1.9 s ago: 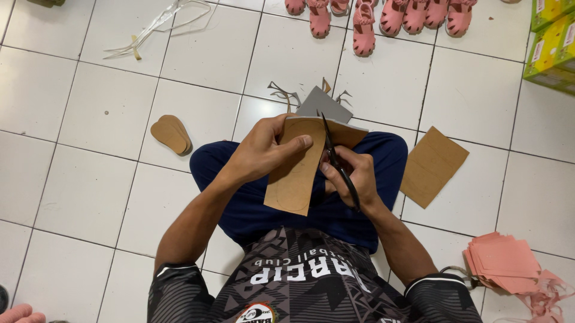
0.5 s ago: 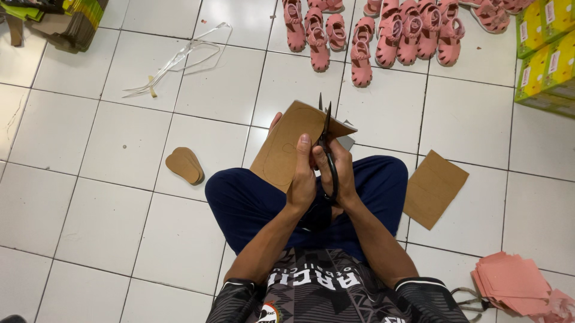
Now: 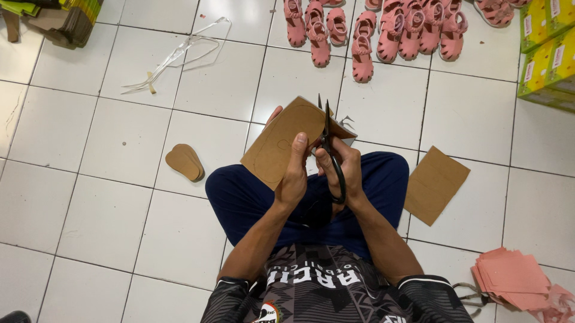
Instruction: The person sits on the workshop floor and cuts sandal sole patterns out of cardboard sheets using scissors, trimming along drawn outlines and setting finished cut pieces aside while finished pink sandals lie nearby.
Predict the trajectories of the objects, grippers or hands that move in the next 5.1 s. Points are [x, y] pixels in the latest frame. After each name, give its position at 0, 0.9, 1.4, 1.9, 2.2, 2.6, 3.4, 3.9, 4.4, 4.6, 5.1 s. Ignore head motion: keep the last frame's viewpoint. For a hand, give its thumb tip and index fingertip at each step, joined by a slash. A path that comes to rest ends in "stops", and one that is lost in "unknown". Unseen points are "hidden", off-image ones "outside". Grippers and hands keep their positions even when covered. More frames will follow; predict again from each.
black scissors: [327, 145] [331, 151] [334, 153] [333, 152] [334, 152] [332, 153] [336, 153] stops
brown cardboard piece with sole outline: [282, 143] [282, 144] [282, 140] [282, 125] [286, 129] [283, 128] [290, 125] [288, 122] [291, 113] [294, 114] [295, 114]
left hand: [301, 138]/[284, 111] [304, 141]/[291, 110] [302, 140]/[293, 108] [299, 127]/[297, 113] [301, 130]/[306, 130] [298, 131]/[302, 129] [306, 135]/[307, 132] [305, 136]/[305, 130] [306, 129]/[298, 116] [307, 133]/[301, 119] [309, 134]/[303, 120]
right hand: [317, 151]/[315, 151] [322, 159]/[319, 154] [324, 162]/[323, 159] [319, 157]/[320, 160] [323, 156]/[321, 153] [323, 161]/[318, 159] [326, 162]/[323, 159] [328, 167]/[324, 164] [323, 161]/[322, 161] [326, 161]/[324, 160] [327, 166]/[325, 164]

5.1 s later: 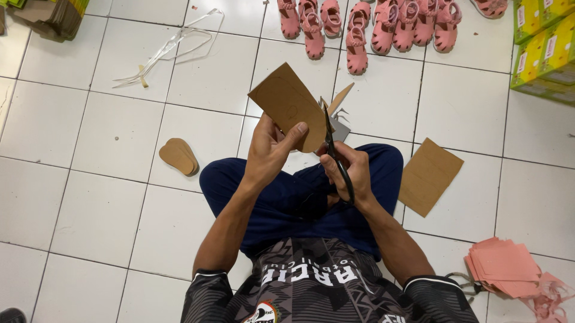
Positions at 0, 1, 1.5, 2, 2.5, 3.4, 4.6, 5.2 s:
black scissors: [331, 148] [333, 149] [335, 154] [329, 154] [330, 157] [331, 158] [338, 156] [338, 158]
brown cardboard piece with sole outline: [289, 106] [297, 109] [300, 109] [298, 110] [302, 118] [304, 126] [318, 150] [319, 155]
left hand: [303, 126]/[297, 112] [307, 131]/[303, 110] [307, 129]/[302, 108] [303, 118]/[303, 102] [306, 126]/[305, 112] [301, 114]/[299, 97] [315, 128]/[315, 117] [316, 131]/[317, 122]

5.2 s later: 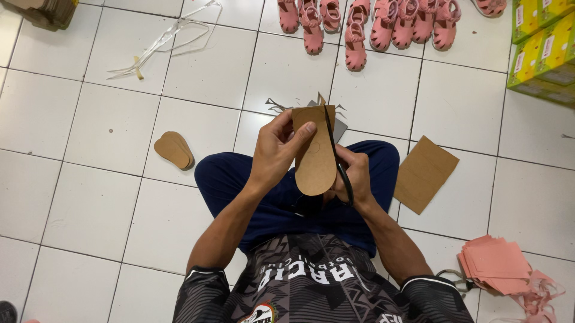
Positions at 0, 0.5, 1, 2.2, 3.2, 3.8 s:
black scissors: [335, 154] [337, 154] [336, 156] [334, 158] [321, 133] [323, 135]
brown cardboard piece with sole outline: [315, 150] [317, 158] [314, 163] [298, 165] [283, 133] [280, 133]
left hand: [313, 126]/[314, 117] [317, 133]/[320, 126] [317, 138]/[320, 129] [314, 143]/[315, 137] [303, 122]/[290, 102] [303, 126]/[292, 103]
right hand: [324, 160]/[320, 149] [325, 158]/[321, 145] [325, 158]/[324, 150] [324, 167]/[323, 159] [313, 145]/[307, 135] [314, 143]/[311, 143]

